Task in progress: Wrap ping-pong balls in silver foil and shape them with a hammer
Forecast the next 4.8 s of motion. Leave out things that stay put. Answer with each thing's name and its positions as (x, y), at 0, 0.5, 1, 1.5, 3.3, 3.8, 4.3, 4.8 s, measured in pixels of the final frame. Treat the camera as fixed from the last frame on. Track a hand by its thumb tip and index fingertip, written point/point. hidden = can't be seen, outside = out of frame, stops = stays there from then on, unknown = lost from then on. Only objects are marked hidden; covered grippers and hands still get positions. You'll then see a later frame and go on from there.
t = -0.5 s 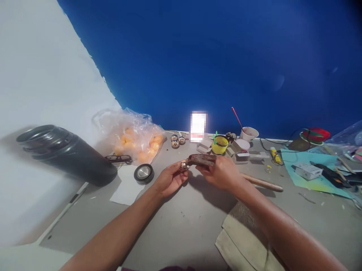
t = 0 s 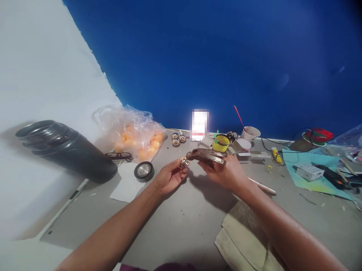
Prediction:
claw hammer with wooden handle: (232, 172) (234, 173) (236, 169) (234, 179) (234, 178) (234, 178) (234, 178) (231, 179)
foil-wrapped ping-pong ball: (184, 163) (184, 164) (177, 157) (180, 158) (178, 160) stops
left hand: (182, 161)/(185, 162) (183, 162)/(186, 160) (177, 157)/(180, 153) (178, 157)/(182, 155) (180, 161)/(179, 156) (180, 162)/(179, 157) (178, 159)/(178, 157) (176, 156)/(177, 153)
right hand: (200, 163)/(197, 156) (201, 168)/(201, 164) (202, 170)/(203, 170) (198, 176)/(201, 171) unknown

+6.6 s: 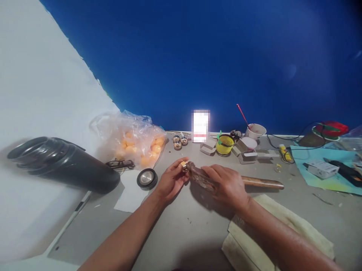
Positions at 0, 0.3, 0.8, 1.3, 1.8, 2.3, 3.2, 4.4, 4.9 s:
foil-wrapped ping-pong ball: (185, 166) (186, 166) (184, 165) (184, 168) (185, 168) (183, 168) (181, 166) (195, 172) (197, 173)
left hand: (185, 164)/(187, 159) (184, 164)/(188, 160) (182, 163)/(187, 161) (183, 163)/(189, 164) (184, 163)/(189, 164) (181, 162)/(187, 163) (179, 161)/(184, 159) (199, 179)/(196, 166) (196, 180)/(196, 170)
right hand: (208, 180)/(203, 173) (208, 181)/(204, 174) (211, 179)/(204, 171) (208, 179)/(204, 173) (208, 179)/(203, 173) (204, 186)/(201, 179) (203, 183)/(203, 182) (198, 174)/(198, 173) (198, 177)/(196, 171)

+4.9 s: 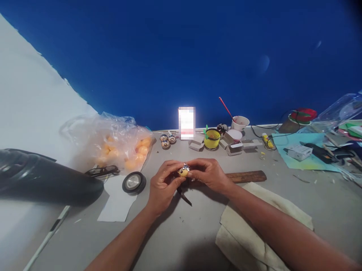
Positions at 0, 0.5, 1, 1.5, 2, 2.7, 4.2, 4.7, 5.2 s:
claw hammer with wooden handle: (225, 178) (225, 178) (225, 178) (225, 178) (225, 178) (225, 178) (225, 178) (220, 177) (230, 173)
foil-wrapped ping-pong ball: (184, 170) (186, 170) (184, 171) (185, 168) (186, 170) (187, 173) (173, 163) (166, 162) (166, 166)
left hand: (184, 178)/(183, 167) (181, 175)/(183, 167) (184, 177)/(183, 166) (181, 176)/(181, 164) (178, 173)/(182, 169) (185, 177)/(184, 171) (176, 167)/(171, 160) (165, 161)/(166, 157) (163, 160)/(167, 160)
right hand: (185, 175)/(182, 169) (184, 178)/(180, 164) (187, 177)/(181, 165) (184, 176)/(181, 167) (186, 177)/(184, 166) (186, 178)/(177, 166) (185, 182)/(183, 169) (190, 185)/(191, 179) (197, 165)/(200, 163)

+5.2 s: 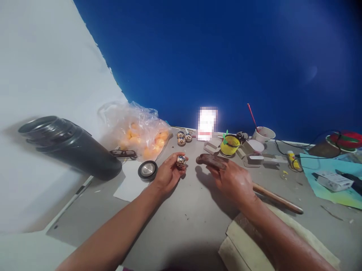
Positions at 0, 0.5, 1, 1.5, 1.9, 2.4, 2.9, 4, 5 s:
claw hammer with wooden handle: (248, 184) (243, 182) (261, 172) (235, 169) (241, 168) (240, 167) (238, 167) (241, 166) (248, 167)
foil-wrapped ping-pong ball: (181, 161) (186, 165) (186, 161) (179, 159) (180, 158) (182, 157) (184, 159) (186, 159) (190, 162)
left hand: (179, 154)/(183, 155) (186, 158)/(191, 162) (185, 162)/(188, 155) (181, 161)/(184, 154) (183, 161)/(185, 153) (182, 156)/(185, 154) (182, 156)/(187, 154) (186, 160)/(189, 155) (188, 162)/(192, 157)
right hand: (212, 167)/(214, 166) (210, 170)/(210, 165) (213, 152)/(220, 155) (196, 155)/(203, 157) (202, 149)/(206, 151) (201, 150)/(206, 151) (201, 153)/(205, 154) (201, 150)/(207, 152) (203, 151)/(208, 152)

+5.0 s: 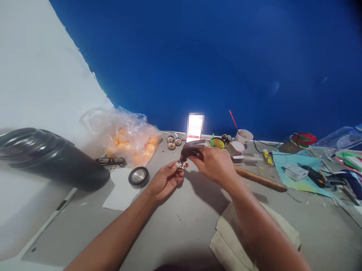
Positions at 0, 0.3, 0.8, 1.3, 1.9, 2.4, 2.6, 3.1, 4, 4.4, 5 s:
claw hammer with wooden handle: (231, 168) (233, 166) (232, 166) (231, 167) (229, 168) (229, 168) (230, 167) (227, 167) (223, 168) (220, 171) (226, 172)
left hand: (179, 166)/(183, 161) (177, 166)/(181, 160) (176, 171)/(178, 164) (180, 172)/(179, 163) (182, 173)/(179, 163) (184, 172)/(179, 163) (184, 172)/(180, 164) (184, 173)/(180, 164) (179, 171)/(176, 163) stops
right hand: (192, 155)/(197, 155) (198, 149)/(202, 149) (197, 151)/(200, 150) (193, 155)/(197, 157) (193, 155)/(195, 154) (192, 158)/(194, 157) (193, 156)/(193, 154) (192, 158)/(192, 156) (185, 161)/(190, 158) (185, 160)/(183, 156) (186, 162)/(187, 158)

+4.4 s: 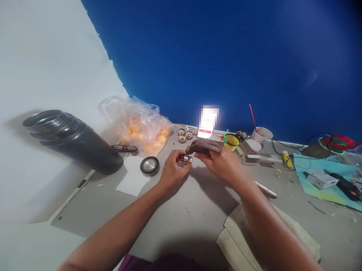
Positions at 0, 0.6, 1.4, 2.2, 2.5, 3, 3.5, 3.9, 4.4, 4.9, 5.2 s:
claw hammer with wooden handle: (233, 167) (240, 170) (243, 170) (241, 173) (240, 172) (243, 173) (242, 173) (237, 170) (241, 172) (246, 168) (246, 169)
left hand: (188, 165)/(187, 155) (190, 166)/(188, 156) (188, 167)/(190, 158) (190, 164)/(186, 157) (192, 165)/(189, 158) (193, 167)/(193, 161) (192, 169)/(193, 162) (189, 169)/(193, 163) (194, 168)/(193, 158) (195, 166)/(192, 154) (196, 166)/(192, 154)
right hand: (197, 153)/(194, 149) (197, 156)/(198, 151) (202, 152)/(204, 148) (199, 157)/(196, 153) (198, 158)/(196, 155) (198, 158)/(196, 155) (199, 158)/(197, 155) (197, 155)/(193, 152) (198, 156)/(197, 153) (202, 152)/(202, 149) (201, 154)/(201, 151)

